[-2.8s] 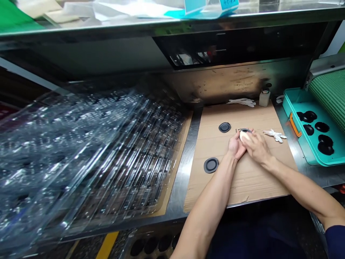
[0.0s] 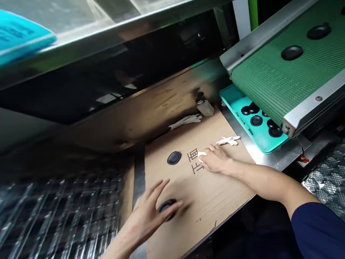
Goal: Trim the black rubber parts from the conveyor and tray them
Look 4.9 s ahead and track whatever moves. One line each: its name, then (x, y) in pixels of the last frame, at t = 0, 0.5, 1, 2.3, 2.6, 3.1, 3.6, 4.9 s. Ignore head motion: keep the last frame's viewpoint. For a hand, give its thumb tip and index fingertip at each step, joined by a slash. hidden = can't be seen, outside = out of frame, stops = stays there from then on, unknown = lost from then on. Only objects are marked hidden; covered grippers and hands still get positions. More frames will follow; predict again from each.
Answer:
black rubber cap: hidden (248, 110) (192, 147) (185, 153) (186, 153) (192, 156) (199, 158) (191, 157)
cream half-round sponge: (202, 156) hidden hidden (205, 157) (205, 157) (205, 157) hidden (190, 149)
small white cloth: (229, 141) (229, 141) (229, 141) (199, 143) (196, 151) (188, 150) hidden (217, 144)
left hand: (179, 195)/(173, 177) (266, 120)/(262, 119) (195, 137)/(202, 136) (194, 149)/(177, 141) (197, 151)/(174, 142) (174, 150)/(197, 144) (179, 149)/(202, 151) (178, 150)/(193, 143)

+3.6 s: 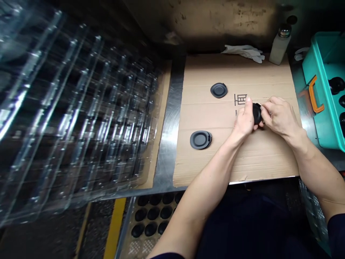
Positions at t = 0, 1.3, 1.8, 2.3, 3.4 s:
black rubber cap: (257, 113) (246, 106) (242, 108) (230, 101) (258, 117)
cream half-round sponge: hidden (252, 98) (252, 107) (254, 106) (252, 103)
small white cloth: hidden (290, 112) (290, 112) (290, 112) (268, 110)
left hand: (245, 91)/(263, 108) (240, 91)/(255, 93) (238, 95)/(250, 92) (220, 92)/(234, 87) (254, 93)/(264, 107)
right hand: (262, 105)/(260, 111) (244, 111)/(247, 101) (249, 113)/(249, 105) (257, 106)/(258, 100) (265, 108)/(263, 110)

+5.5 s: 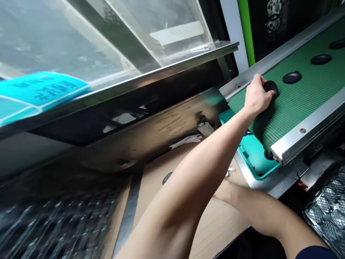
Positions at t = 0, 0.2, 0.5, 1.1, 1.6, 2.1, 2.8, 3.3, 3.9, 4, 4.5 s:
black rubber cap: (271, 89) (234, 106) (174, 182) (186, 181) (176, 186) (182, 185) (191, 186) (189, 185) (187, 187) stops
cream half-round sponge: hidden hidden (189, 174) (155, 188) (152, 204) (152, 204) (152, 204) (152, 204) hidden hidden hidden
small white cloth: (230, 171) (230, 171) (230, 171) (230, 171) (216, 156) (203, 134) hidden hidden (204, 172) stops
left hand: (273, 83)/(269, 81) (234, 106)/(232, 100) (176, 177)/(178, 171) (179, 178)/(182, 174) (167, 184)/(178, 179) (165, 178)/(186, 171) (179, 174)/(197, 172) (180, 175)/(193, 173) (174, 174)/(195, 180) (175, 174)/(195, 183) (176, 175)/(197, 185)

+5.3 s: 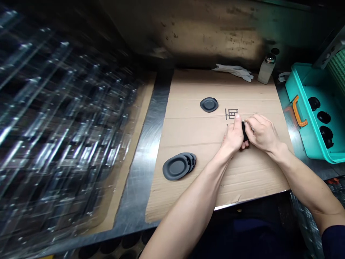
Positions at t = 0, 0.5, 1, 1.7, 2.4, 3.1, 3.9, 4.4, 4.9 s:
black rubber cap: (244, 132) (244, 133) (229, 121) (239, 119) (221, 118) (209, 107) (198, 103) stops
cream half-round sponge: hidden hidden (260, 130) (236, 124) (253, 122) (257, 127) stops
left hand: (239, 112)/(249, 138) (240, 112)/(249, 138) (221, 115)/(239, 115) (230, 113)/(245, 112) (212, 113)/(227, 108) (214, 98)/(207, 100) (209, 109)/(205, 97) outside outside
right hand: (247, 124)/(246, 128) (246, 125)/(244, 127) (260, 122)/(262, 114) (238, 128)/(235, 122) (256, 119)/(256, 118) (271, 116)/(270, 115) (271, 119)/(267, 116) (267, 119)/(265, 115) unknown

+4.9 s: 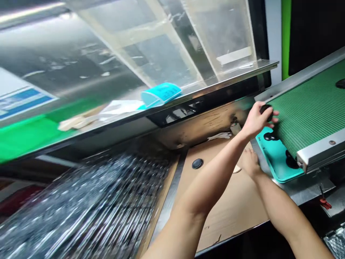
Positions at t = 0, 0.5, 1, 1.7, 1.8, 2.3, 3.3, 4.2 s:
black rubber cap: (267, 113) (217, 168) (219, 171) (217, 172) (216, 171) (217, 168) (211, 168) (214, 170)
cream half-round sponge: (237, 169) (230, 164) (229, 164) (226, 165) (226, 165) (228, 163) (230, 158) (218, 173)
small white cloth: hidden hidden (216, 167) (213, 167) (217, 164) (207, 170) (218, 167) (218, 167)
left hand: (272, 107)/(267, 107) (213, 164)/(221, 163) (211, 160)/(223, 168) (208, 162)/(222, 168) (208, 162)/(220, 163) (210, 164)/(216, 159) (206, 166)/(211, 161) (209, 165)/(215, 160)

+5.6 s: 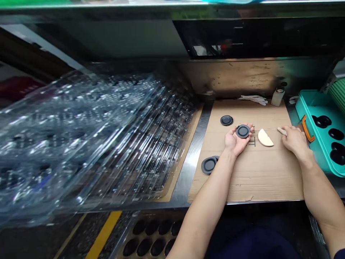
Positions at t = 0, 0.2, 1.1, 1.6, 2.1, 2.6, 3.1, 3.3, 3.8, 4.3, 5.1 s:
black rubber cap: (243, 132) (247, 133) (249, 131) (250, 131) (246, 128) (254, 134) (247, 135) (246, 139) (248, 149) (205, 166) (219, 161)
cream half-round sponge: (265, 138) (265, 138) (261, 127) (269, 129) (259, 134) (259, 135) (259, 136) (258, 135) (261, 135) stops
small white cloth: (282, 131) (271, 130) (290, 140) stops
left hand: (237, 127)/(246, 122) (243, 128)/(252, 124) (243, 126)/(250, 122) (243, 126)/(253, 124) (239, 123)/(252, 122) (250, 128)/(244, 119) (253, 130)/(251, 135) (252, 132)/(246, 134) (251, 155)/(249, 144) (206, 175)/(205, 152) (221, 170)/(219, 151)
right hand: (282, 132)/(281, 128) (270, 133)/(268, 128) (259, 134)/(259, 127) (267, 133)/(267, 130) (258, 142)/(259, 138) (260, 141)/(259, 140) (257, 142)/(257, 137) (258, 142)/(258, 137) (259, 140)/(259, 135) (259, 140)/(259, 136) (256, 142)/(257, 133)

